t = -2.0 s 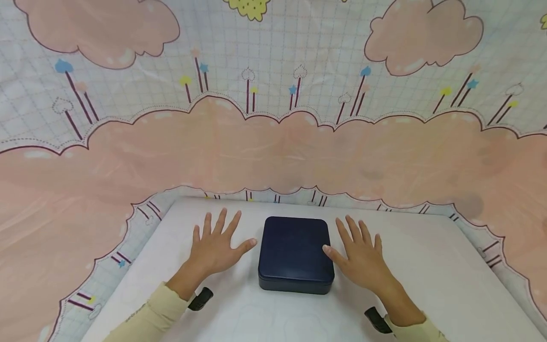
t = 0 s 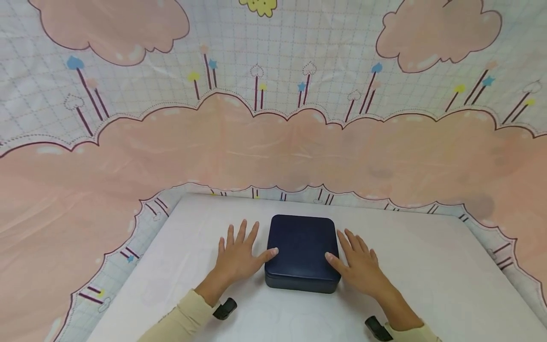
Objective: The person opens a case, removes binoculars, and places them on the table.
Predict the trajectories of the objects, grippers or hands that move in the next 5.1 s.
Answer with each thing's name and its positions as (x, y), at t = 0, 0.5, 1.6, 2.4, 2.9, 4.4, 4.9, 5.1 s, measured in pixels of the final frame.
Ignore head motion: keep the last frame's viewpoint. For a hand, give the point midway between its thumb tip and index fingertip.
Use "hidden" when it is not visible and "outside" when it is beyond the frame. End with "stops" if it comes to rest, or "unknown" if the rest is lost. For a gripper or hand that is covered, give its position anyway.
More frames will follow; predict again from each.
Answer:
dark blue square case lid: (302, 247) (302, 247) (302, 248) (302, 248) (302, 247) (292, 234) (279, 232) (273, 230)
left hand: (261, 236) (267, 235) (264, 244) (266, 249) (266, 247) (253, 233) (239, 233) (235, 231)
right hand: (326, 241) (325, 243) (328, 248) (329, 253) (329, 252) (321, 238) (307, 236) (303, 235)

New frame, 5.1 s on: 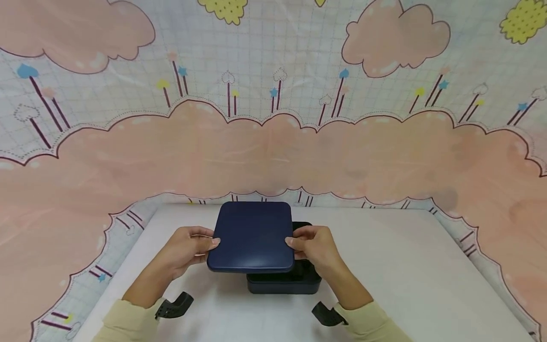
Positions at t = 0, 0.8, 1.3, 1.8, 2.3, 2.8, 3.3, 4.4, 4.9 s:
dark blue square case lid: (252, 236) (228, 238) (215, 240) (203, 244) (193, 246) (185, 250) (180, 254) (175, 260) (172, 264)
left hand: (214, 239) (188, 240) (173, 242) (162, 247) (151, 249) (143, 254) (139, 258) (131, 263) (131, 267)
right hand: (282, 239) (260, 241) (248, 242) (236, 248) (226, 250) (218, 255) (212, 260) (206, 266) (203, 271)

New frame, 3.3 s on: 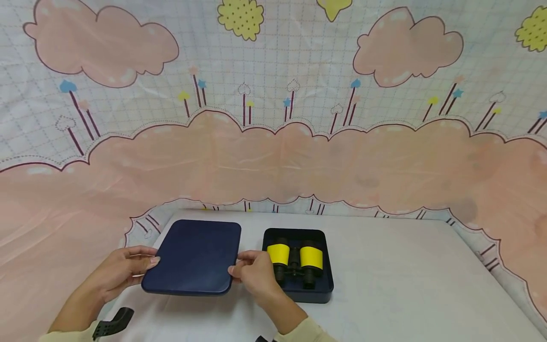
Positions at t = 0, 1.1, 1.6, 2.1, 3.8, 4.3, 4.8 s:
dark blue square case lid: (195, 256) (190, 262) (187, 265) (186, 269) (186, 280) stops
left hand: (156, 258) (150, 263) (149, 267) (149, 270) (151, 282) stops
right hand: (225, 263) (219, 269) (216, 273) (214, 276) (213, 288) stops

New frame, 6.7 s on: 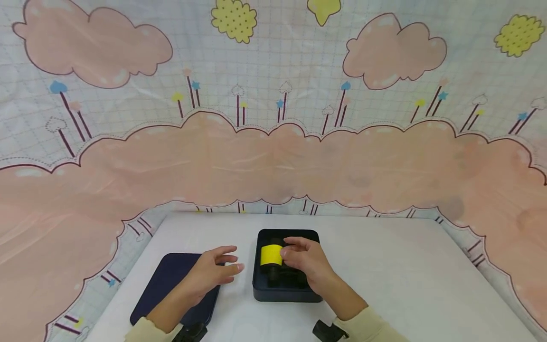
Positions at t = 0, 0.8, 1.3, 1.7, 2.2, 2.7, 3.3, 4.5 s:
yellow and black binoculars: (287, 258) (287, 258) (288, 257) (288, 258) (288, 258) (288, 255) (288, 248) (304, 238)
left hand: (235, 256) (250, 267) stops
right hand: (277, 247) (281, 255) (277, 261) (277, 262) (277, 261) (277, 257) (278, 251) (294, 242)

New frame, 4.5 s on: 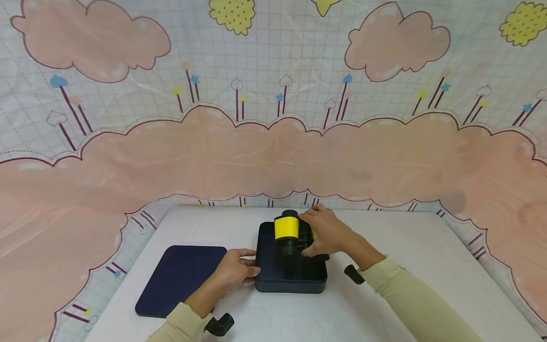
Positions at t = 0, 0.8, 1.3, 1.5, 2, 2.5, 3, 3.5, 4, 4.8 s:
yellow and black binoculars: (304, 232) (324, 231) (337, 230) (343, 230) (355, 232) (362, 233) (371, 233) (376, 235) (377, 239) (375, 243)
right hand: (294, 236) (314, 233) (327, 233) (332, 233) (344, 235) (352, 235) (360, 235) (365, 238) (367, 241) (366, 246)

